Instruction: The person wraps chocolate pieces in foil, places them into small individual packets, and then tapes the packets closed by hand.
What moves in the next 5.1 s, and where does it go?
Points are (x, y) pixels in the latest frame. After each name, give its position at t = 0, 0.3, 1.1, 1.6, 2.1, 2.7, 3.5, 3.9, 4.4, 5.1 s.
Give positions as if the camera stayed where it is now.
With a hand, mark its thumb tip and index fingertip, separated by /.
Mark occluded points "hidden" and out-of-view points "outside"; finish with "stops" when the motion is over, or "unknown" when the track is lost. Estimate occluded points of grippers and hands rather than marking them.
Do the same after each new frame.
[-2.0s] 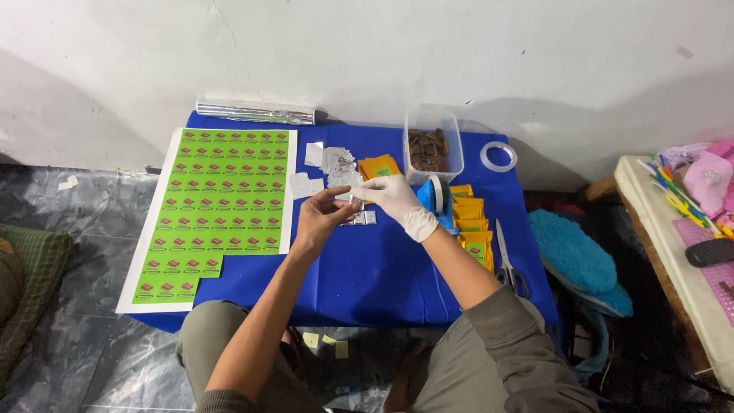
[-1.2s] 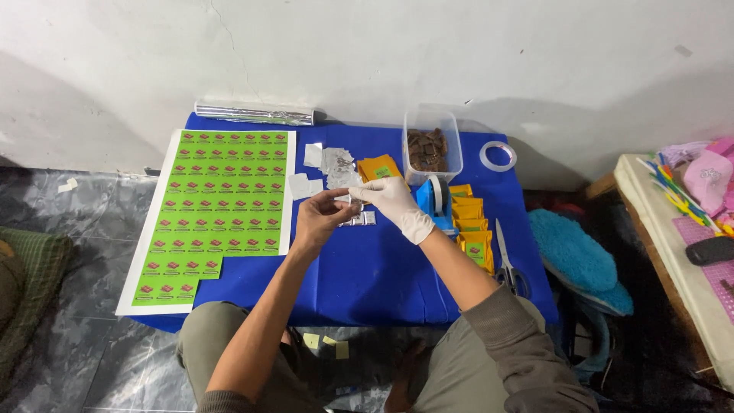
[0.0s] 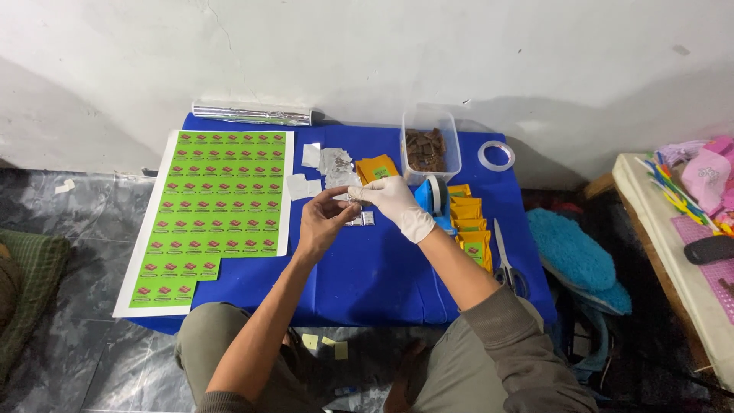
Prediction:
left hand: (361, 208)/(351, 189) (360, 208)/(350, 186) (364, 214)/(355, 187) (356, 205)/(345, 180) (361, 208)/(354, 192) (359, 210)/(352, 189) (360, 212)/(346, 187) (358, 208)/(350, 195) (348, 200)/(343, 198) (358, 211)/(354, 211)
right hand: (346, 188)/(354, 199) (343, 188)/(350, 197) (348, 192)/(356, 200) (346, 195)/(350, 190) (347, 196)/(349, 197) (348, 191)/(352, 196) (342, 194)/(349, 197) (349, 192)/(355, 197) (341, 209)/(346, 198) (352, 196)/(354, 191)

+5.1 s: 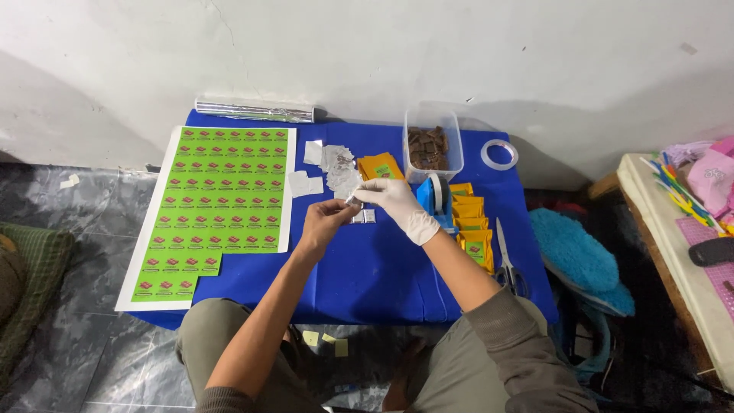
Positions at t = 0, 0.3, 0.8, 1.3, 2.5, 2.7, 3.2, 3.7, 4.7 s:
left hand: (360, 209)/(355, 209) (363, 214)/(354, 194) (364, 213)/(355, 190) (365, 213)/(355, 188) (367, 216)/(355, 187) (368, 216)/(355, 187) (365, 213)/(359, 189) (360, 208)/(353, 191) (363, 210)/(354, 208)

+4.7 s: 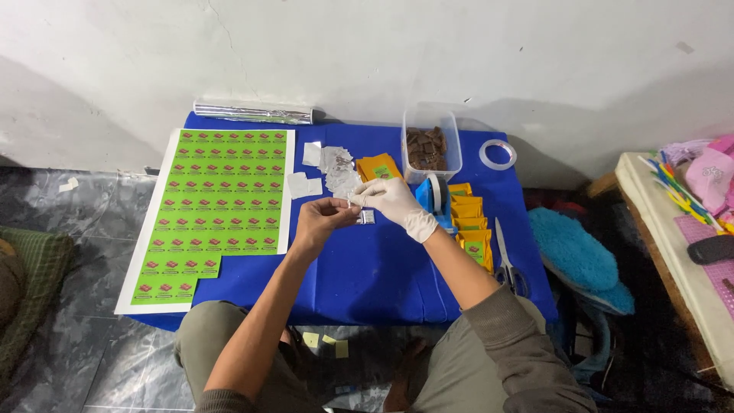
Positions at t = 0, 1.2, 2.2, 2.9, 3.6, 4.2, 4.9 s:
foil-wrapped chocolate piece: (352, 203) (350, 208) (333, 220) (333, 232) stops
left hand: (362, 210)/(353, 209) (361, 218)/(349, 200) (337, 228)/(331, 224) (332, 235)/(325, 228) (333, 247)/(324, 221) stops
right hand: (350, 199)/(356, 200) (345, 203)/(350, 204) (338, 241)/(335, 215) (339, 242)/(340, 229) (339, 241)/(340, 229) (339, 239)/(342, 230) (348, 230)/(343, 220)

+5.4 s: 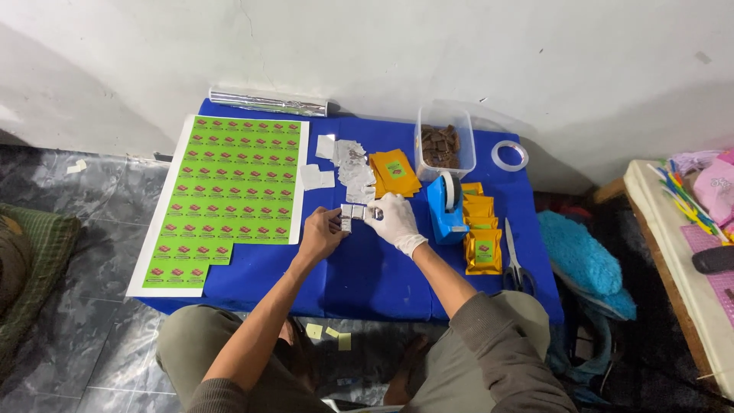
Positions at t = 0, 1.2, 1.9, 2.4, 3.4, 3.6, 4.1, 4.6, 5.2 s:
left hand: (347, 234)/(340, 209) (347, 235)/(340, 209) (346, 237)/(342, 205) (352, 217)/(347, 193) (341, 190)/(331, 172) (341, 190)/(331, 171) (352, 185)/(343, 180) (364, 200)/(353, 190) (362, 192)/(357, 193)
right hand: (363, 217)/(368, 209) (357, 215)/(360, 203) (363, 214)/(365, 199) (375, 194)/(375, 191) (366, 172)/(368, 172) (366, 165)/(371, 162) (351, 177)/(347, 159) (351, 180)/(351, 167) (441, 153)/(438, 155)

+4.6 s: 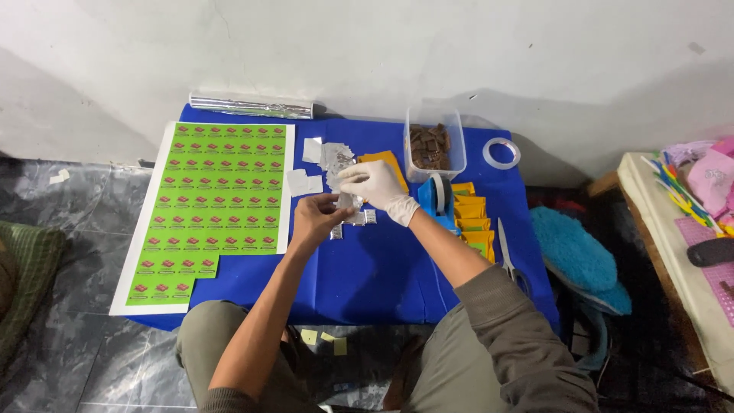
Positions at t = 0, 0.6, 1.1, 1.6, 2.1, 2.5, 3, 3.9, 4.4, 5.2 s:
brown chocolate piece: hidden hidden hidden hidden hidden hidden (436, 141) (348, 189) stops
left hand: (353, 209)/(342, 198) (350, 202)/(345, 201) (352, 201)/(347, 202) (348, 196)/(347, 199) (345, 194)/(345, 198) (346, 194)/(346, 198) (345, 194)/(344, 196) (353, 197)/(350, 193) (352, 192)/(348, 192) (351, 198)/(344, 190)
right hand: (339, 189)/(338, 175) (432, 155)/(429, 157) (425, 157)/(422, 161) (425, 160)/(421, 160) (427, 160)/(429, 162) (433, 159)/(429, 159) (434, 143)/(433, 134) (351, 190)/(344, 171) (347, 197)/(344, 172) (347, 196)/(348, 179)

